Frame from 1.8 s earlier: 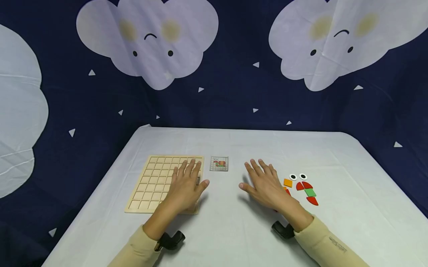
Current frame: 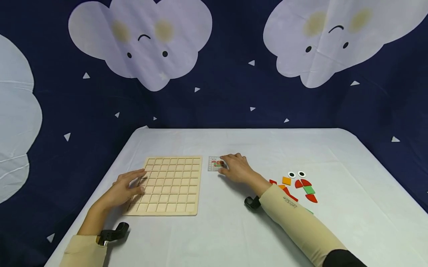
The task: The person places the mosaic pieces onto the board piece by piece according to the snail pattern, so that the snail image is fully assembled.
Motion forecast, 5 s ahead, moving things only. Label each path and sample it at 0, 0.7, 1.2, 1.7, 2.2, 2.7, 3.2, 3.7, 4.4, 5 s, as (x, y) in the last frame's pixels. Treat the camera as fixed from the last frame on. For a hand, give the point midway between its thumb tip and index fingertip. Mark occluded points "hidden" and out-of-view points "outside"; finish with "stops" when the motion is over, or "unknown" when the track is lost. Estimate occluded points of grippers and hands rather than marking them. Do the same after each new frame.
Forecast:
wooden grid board: (165, 185) (165, 185) (166, 185) (184, 186) (208, 188) (224, 187) (235, 186) stops
snail pattern card: (217, 164) (217, 164) (219, 164) (233, 165) (250, 165) (265, 165) (271, 164) stops
left hand: (146, 181) (140, 183) (140, 184) (157, 186) (180, 188) (196, 186) (206, 184) stops
right hand: (220, 163) (221, 165) (223, 166) (238, 167) (256, 168) (270, 167) (276, 166) (278, 166) (293, 168) (302, 182)

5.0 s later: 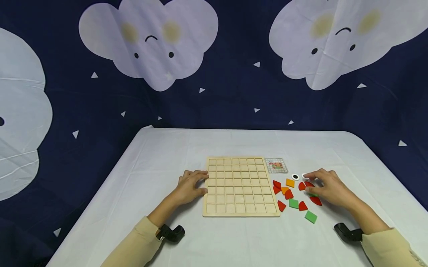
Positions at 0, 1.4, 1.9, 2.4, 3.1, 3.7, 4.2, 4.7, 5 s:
red quarter-circle tile: (310, 185) (309, 184) (295, 178) (266, 171) (254, 172) stops
right hand: (305, 184) (310, 186) (295, 181) (266, 173) (254, 174) (253, 175) (259, 172) (285, 177) (300, 182)

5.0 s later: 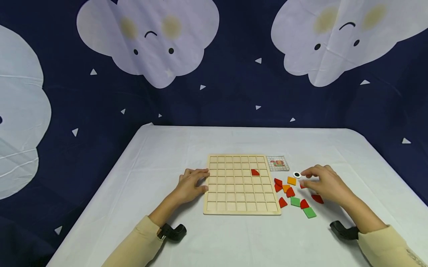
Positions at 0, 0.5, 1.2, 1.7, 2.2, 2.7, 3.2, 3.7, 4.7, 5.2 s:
red quarter-circle tile: (318, 199) (318, 199) (314, 198) (301, 187) (268, 178) (257, 179) stops
right hand: (302, 180) (319, 199) (314, 201) (299, 189) (267, 180) (256, 180) (255, 180) (256, 180) (284, 187) (288, 190)

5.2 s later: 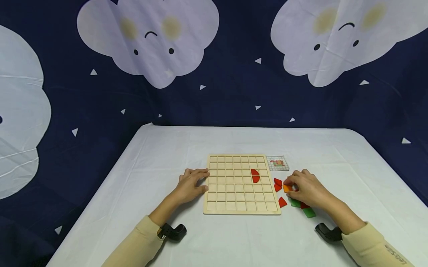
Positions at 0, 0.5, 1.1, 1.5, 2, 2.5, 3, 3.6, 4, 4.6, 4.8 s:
orange square tile: (287, 188) (287, 188) (265, 176) (250, 171) (246, 170) stops
right hand: (288, 190) (288, 189) (266, 178) (251, 172) (245, 172) (245, 173) (247, 172) (278, 170) (291, 177) (293, 181) (293, 181)

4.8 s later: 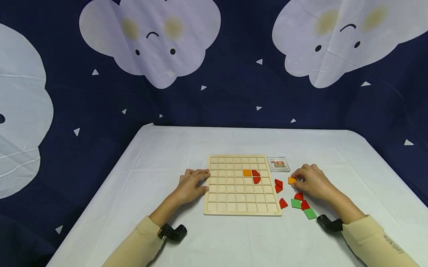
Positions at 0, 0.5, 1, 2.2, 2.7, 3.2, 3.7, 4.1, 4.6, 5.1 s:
orange square tile: (292, 180) (277, 178) (254, 178) (248, 179) stops
red quarter-circle tile: (284, 203) (284, 203) (284, 203) (284, 203) (284, 203) (284, 203) (284, 203) (284, 204) (285, 202) (271, 184)
right hand: (293, 182) (278, 179) (255, 179) (248, 182) (258, 181) (282, 196) (282, 205) (284, 206) (287, 203) (275, 186)

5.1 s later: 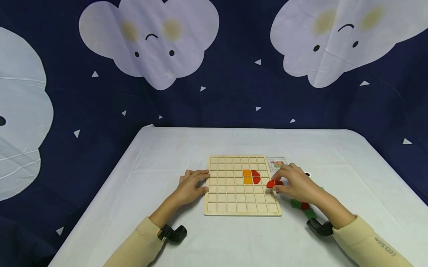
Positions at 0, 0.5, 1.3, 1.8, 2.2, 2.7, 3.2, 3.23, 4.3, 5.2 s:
red quarter-circle tile: (271, 184) (246, 172) (239, 172) stops
red quarter-circle tile: (279, 182) (279, 182) (279, 182) (279, 182) (279, 182) (279, 182) (279, 182) (279, 182) (279, 183) (243, 176)
right hand: (275, 186) (250, 173) (241, 173) (241, 175) (243, 172) (272, 170) (288, 182) (288, 183) (283, 185) (246, 177)

